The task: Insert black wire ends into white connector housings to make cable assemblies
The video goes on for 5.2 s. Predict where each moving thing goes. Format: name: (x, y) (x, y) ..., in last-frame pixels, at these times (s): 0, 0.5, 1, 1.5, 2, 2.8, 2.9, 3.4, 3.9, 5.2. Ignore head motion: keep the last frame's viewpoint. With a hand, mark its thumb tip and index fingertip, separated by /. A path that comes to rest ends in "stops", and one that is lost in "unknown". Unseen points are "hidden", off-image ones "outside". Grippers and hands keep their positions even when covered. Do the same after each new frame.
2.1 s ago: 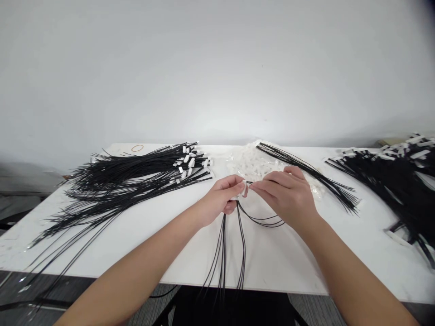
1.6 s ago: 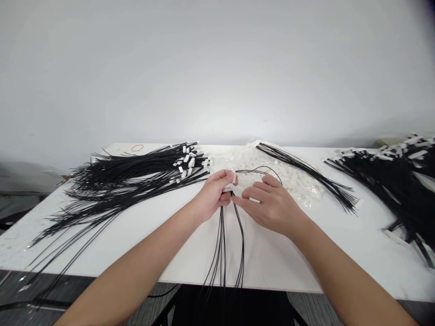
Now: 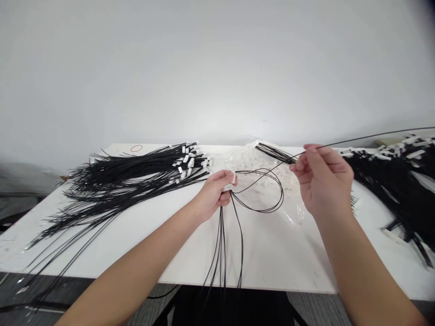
right hand: (311, 151)/(306, 152) (289, 161)/(285, 162) (267, 185)/(267, 189) (267, 188)/(268, 194) (268, 187)/(269, 192) (270, 178)/(268, 183) (270, 179)/(269, 186) (265, 179)/(262, 177) (257, 184)/(254, 183) (251, 203)/(247, 204)

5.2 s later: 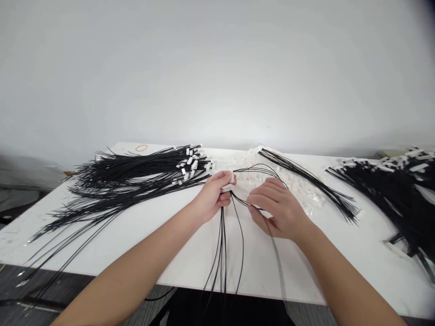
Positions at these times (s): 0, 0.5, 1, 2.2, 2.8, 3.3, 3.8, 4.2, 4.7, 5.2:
left hand: (234, 176)/(233, 181) (234, 176)/(232, 181) (237, 176)/(236, 183) (238, 178)/(239, 179) (240, 179)/(241, 182) (243, 180)/(242, 184) (244, 184)/(245, 187) (245, 184)/(246, 189) (236, 176)/(234, 182) (234, 176)/(231, 180)
right hand: (253, 208)/(250, 208) (379, 158)/(335, 161) (257, 192)/(257, 204) (259, 190)/(258, 202) (259, 191)/(261, 204) (254, 192)/(259, 206) (253, 190)/(256, 205) (254, 190)/(254, 203) (250, 204)/(238, 204) (277, 179)/(274, 177)

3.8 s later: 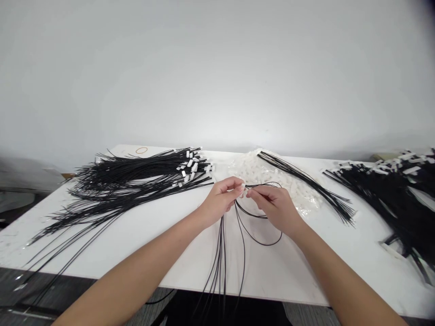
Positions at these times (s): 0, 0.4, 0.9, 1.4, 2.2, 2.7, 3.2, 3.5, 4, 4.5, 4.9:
left hand: (245, 186)/(245, 189) (245, 187)/(246, 191) (236, 179)/(235, 184) (234, 178)/(232, 183) (235, 178)/(234, 183) (236, 179)/(235, 184) (238, 179)/(237, 183) (243, 185)/(243, 190) (242, 186)/(241, 195) (230, 177)/(227, 184) (231, 177)/(232, 182)
right hand: (253, 192)/(256, 207) (254, 193)/(254, 205) (250, 206)/(238, 206) (276, 181)/(273, 180) (259, 190)/(259, 192) (262, 190)/(261, 192) (264, 186)/(262, 191) (258, 192)/(255, 190) (257, 193)/(254, 189) (243, 216)/(241, 214) (234, 214)/(240, 226)

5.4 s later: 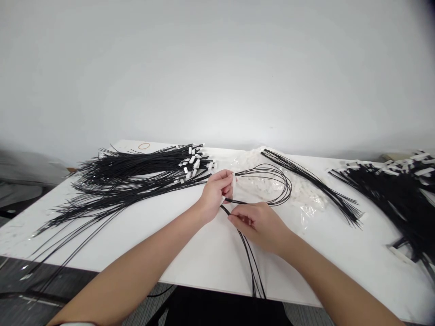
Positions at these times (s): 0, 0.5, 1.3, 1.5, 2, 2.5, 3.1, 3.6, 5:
left hand: (235, 176)/(233, 182) (234, 176)/(229, 182) (232, 175)/(230, 180) (233, 176)/(230, 182) (237, 176)/(235, 183) (238, 177)/(238, 183) (238, 177)/(235, 184) (237, 176)/(236, 182) (242, 180)/(242, 185)
right hand: (235, 218)/(237, 226) (239, 211)/(246, 220) (306, 187)/(288, 180) (335, 159)/(315, 162) (268, 190)/(263, 187) (268, 189)/(267, 191) (268, 191)/(265, 194) (267, 193)/(265, 195) (257, 196)/(255, 194)

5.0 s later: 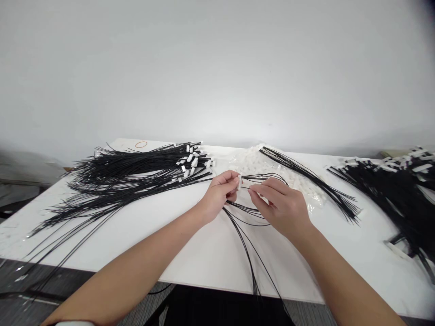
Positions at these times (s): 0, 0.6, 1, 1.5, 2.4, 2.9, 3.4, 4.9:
left hand: (240, 178)/(240, 183) (234, 174)/(230, 182) (236, 177)/(231, 183) (235, 176)/(232, 182) (237, 176)/(233, 182) (236, 175)/(233, 183) (236, 174)/(237, 181) (240, 178)/(238, 187)
right hand: (256, 194)/(253, 192) (245, 210)/(240, 215) (244, 212)/(237, 218) (243, 212)/(240, 218) (288, 172)/(288, 170) (305, 161)/(299, 156) (266, 189)/(265, 191) (255, 192)/(252, 192)

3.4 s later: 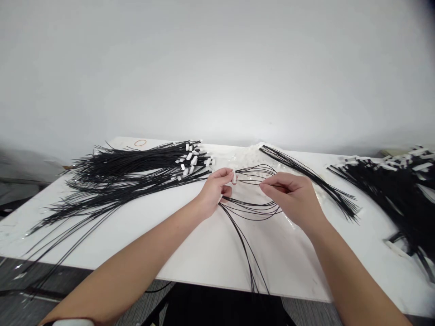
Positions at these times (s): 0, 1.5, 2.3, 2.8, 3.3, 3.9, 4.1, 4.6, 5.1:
right hand: (265, 187)/(264, 189) (255, 190)/(252, 190) (256, 197)/(250, 194) (237, 214)/(234, 218) (236, 211)/(233, 217) (281, 174)/(274, 181) (315, 160)/(310, 157) (276, 173)/(271, 169) (269, 174)/(257, 176)

